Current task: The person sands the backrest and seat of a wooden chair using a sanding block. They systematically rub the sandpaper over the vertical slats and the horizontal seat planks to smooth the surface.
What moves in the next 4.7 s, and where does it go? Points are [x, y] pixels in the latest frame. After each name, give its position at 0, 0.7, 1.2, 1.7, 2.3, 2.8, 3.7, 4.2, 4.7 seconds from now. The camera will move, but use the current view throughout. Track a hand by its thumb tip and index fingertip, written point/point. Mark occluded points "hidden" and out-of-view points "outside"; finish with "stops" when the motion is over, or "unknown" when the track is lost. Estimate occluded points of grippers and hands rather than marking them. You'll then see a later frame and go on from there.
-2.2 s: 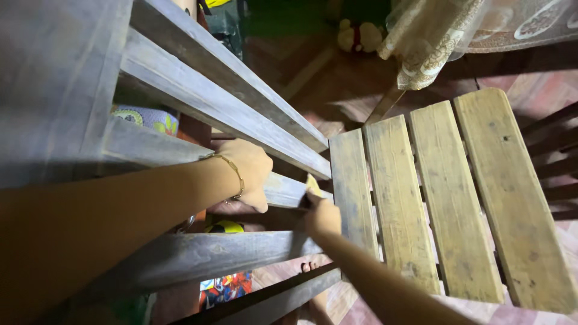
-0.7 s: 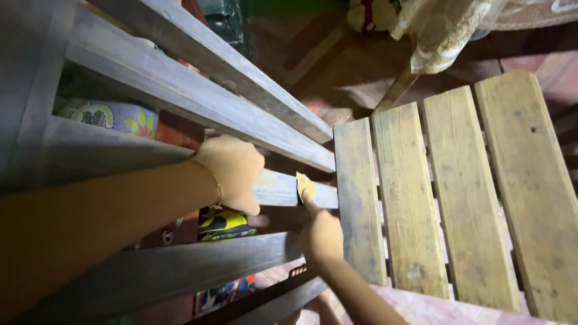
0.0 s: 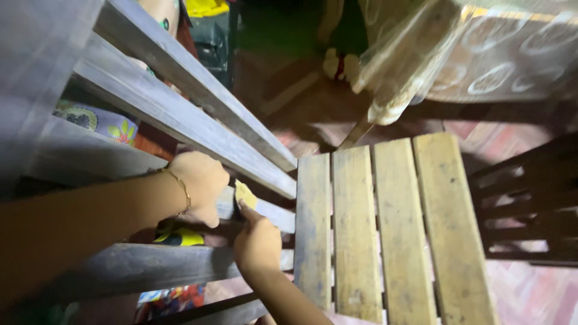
tan piece of sandpaper: [245, 195] [213, 168] [186, 171] [231, 202] outside [11, 80] outside outside hidden
left hand: [207, 222]/[204, 195] [233, 89]/[234, 93] [235, 103]/[231, 104] [178, 68]/[178, 71] outside outside outside outside unknown
right hand: [248, 225]/[240, 200] [223, 207]/[210, 181] [201, 227]/[179, 185] [246, 243]/[226, 207] outside [71, 151]/[2, 94] outside outside outside

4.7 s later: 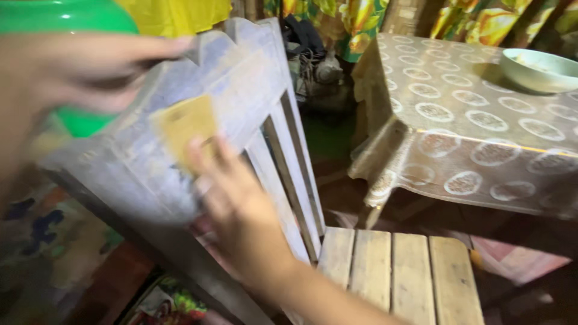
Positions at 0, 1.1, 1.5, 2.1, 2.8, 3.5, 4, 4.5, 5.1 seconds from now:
tan piece of sandpaper: [187, 132] [126, 164] [183, 93] [196, 97] [157, 92] [165, 142] [237, 93] [174, 90] [130, 128]
left hand: [187, 44]/[204, 70] [134, 83]/[181, 101] [150, 96]/[179, 112] [147, 106]/[170, 104] [123, 107]/[151, 107] [121, 109]/[155, 106] [123, 107]/[166, 101] [79, 127]/[120, 122] [62, 141]/[102, 134]
right hand: [207, 190]/[194, 155] [144, 223]/[125, 174] [209, 111]/[200, 89] [179, 95]/[192, 79] [143, 95]/[151, 73] [130, 145]/[137, 121] [216, 99]/[218, 99] [158, 101]/[166, 101] [104, 140]/[108, 133]

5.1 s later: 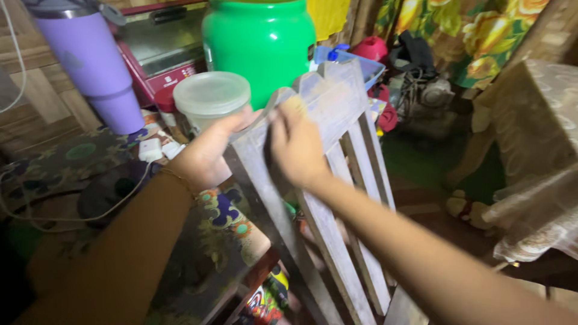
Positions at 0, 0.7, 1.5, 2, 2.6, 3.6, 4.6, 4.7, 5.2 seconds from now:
tan piece of sandpaper: [294, 108] hidden hidden [294, 139] [290, 155] [295, 170] [279, 118] [291, 147] [279, 126]
left hand: [246, 111]/[266, 111] [254, 123]/[273, 123] [249, 118]/[264, 115] [247, 117]/[266, 115] [249, 124]/[269, 111] [247, 124]/[263, 109] [246, 116]/[267, 114] stops
right hand: [275, 115]/[275, 111] [289, 86]/[291, 86] [285, 89]/[285, 93] [266, 149]/[269, 149] [263, 170]/[266, 170] [277, 191]/[279, 192] [265, 144]/[270, 148] [275, 169]/[281, 174] [265, 153]/[272, 156]

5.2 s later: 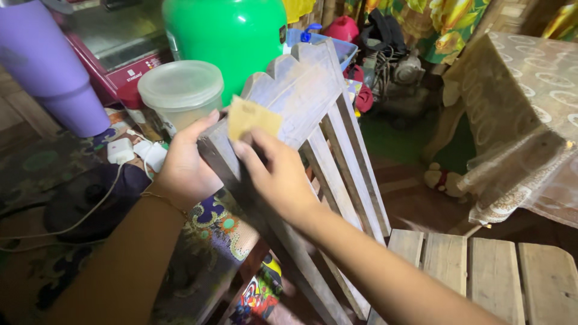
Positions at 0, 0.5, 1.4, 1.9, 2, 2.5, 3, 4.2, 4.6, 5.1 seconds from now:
tan piece of sandpaper: [253, 122] [252, 95] [261, 139] [259, 116] [259, 121] [250, 144] [293, 198] [301, 200] hidden hidden
left hand: [215, 113]/[238, 108] [224, 116]/[242, 115] [221, 112]/[245, 109] [223, 114]/[244, 108] [223, 112]/[245, 109] [222, 110]/[241, 109] [231, 107]/[240, 88] [275, 121]/[271, 65] stops
right hand: [241, 151]/[249, 153] [234, 121]/[247, 126] [243, 176]/[279, 125] [229, 152]/[260, 107] [244, 162]/[253, 116] [257, 204]/[240, 144] [288, 253]/[282, 201] [293, 239]/[300, 202] [309, 268]/[305, 240] [313, 253]/[300, 218]

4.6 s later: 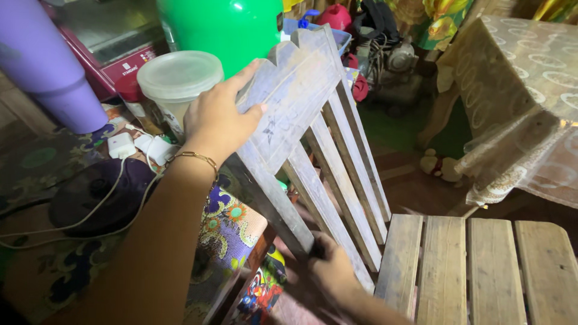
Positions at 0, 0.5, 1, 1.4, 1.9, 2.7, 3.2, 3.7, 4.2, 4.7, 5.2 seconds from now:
tan piece of sandpaper: hidden hidden hidden [264, 193] [247, 178] [263, 141] [259, 108] [265, 104] hidden hidden hidden
left hand: [263, 111]/[255, 61] [263, 111]/[255, 62] [260, 109]/[252, 62] [254, 102]/[253, 62] [249, 100]/[250, 66] [224, 94]/[239, 109] [223, 98]/[231, 108] [233, 116]/[235, 113] [211, 115]/[224, 123] [239, 117]/[238, 110] [243, 126]/[248, 106]
right hand: [301, 257]/[298, 231] [305, 242]/[292, 209] [305, 222]/[287, 203] [276, 245]/[265, 195] [260, 237]/[250, 187] [279, 143]/[257, 107] [269, 135]/[264, 121] [267, 120]/[265, 107] [271, 86]/[272, 75] [298, 69]/[296, 64] [285, 109]/[279, 103]

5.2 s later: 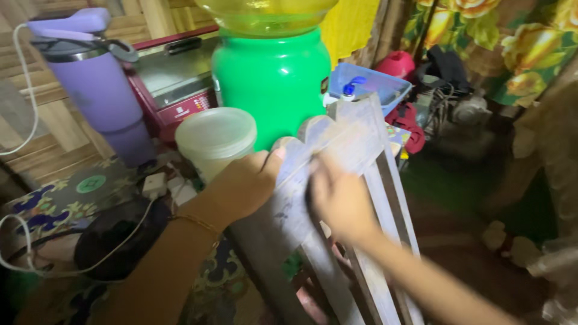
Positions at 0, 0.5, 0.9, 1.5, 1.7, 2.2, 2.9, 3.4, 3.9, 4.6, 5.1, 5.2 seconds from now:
left hand: [268, 175]/[278, 154] [265, 170]/[264, 156] [279, 187]/[272, 170] [275, 207]/[264, 174] [274, 207]/[266, 175] [277, 205]/[270, 175] [276, 212]/[265, 172] [274, 212]/[260, 171] [274, 211]/[256, 174] [274, 211]/[258, 173] stops
right hand: [315, 172]/[311, 160] [285, 201]/[281, 189] [335, 144]/[334, 136] [341, 145]/[342, 147] [304, 201]/[302, 191] [337, 160]/[339, 155] [296, 143]/[297, 139] [298, 139]/[301, 141] [305, 118]/[305, 123] [299, 136]/[300, 135] [302, 120]/[306, 131] [295, 138]/[295, 144]

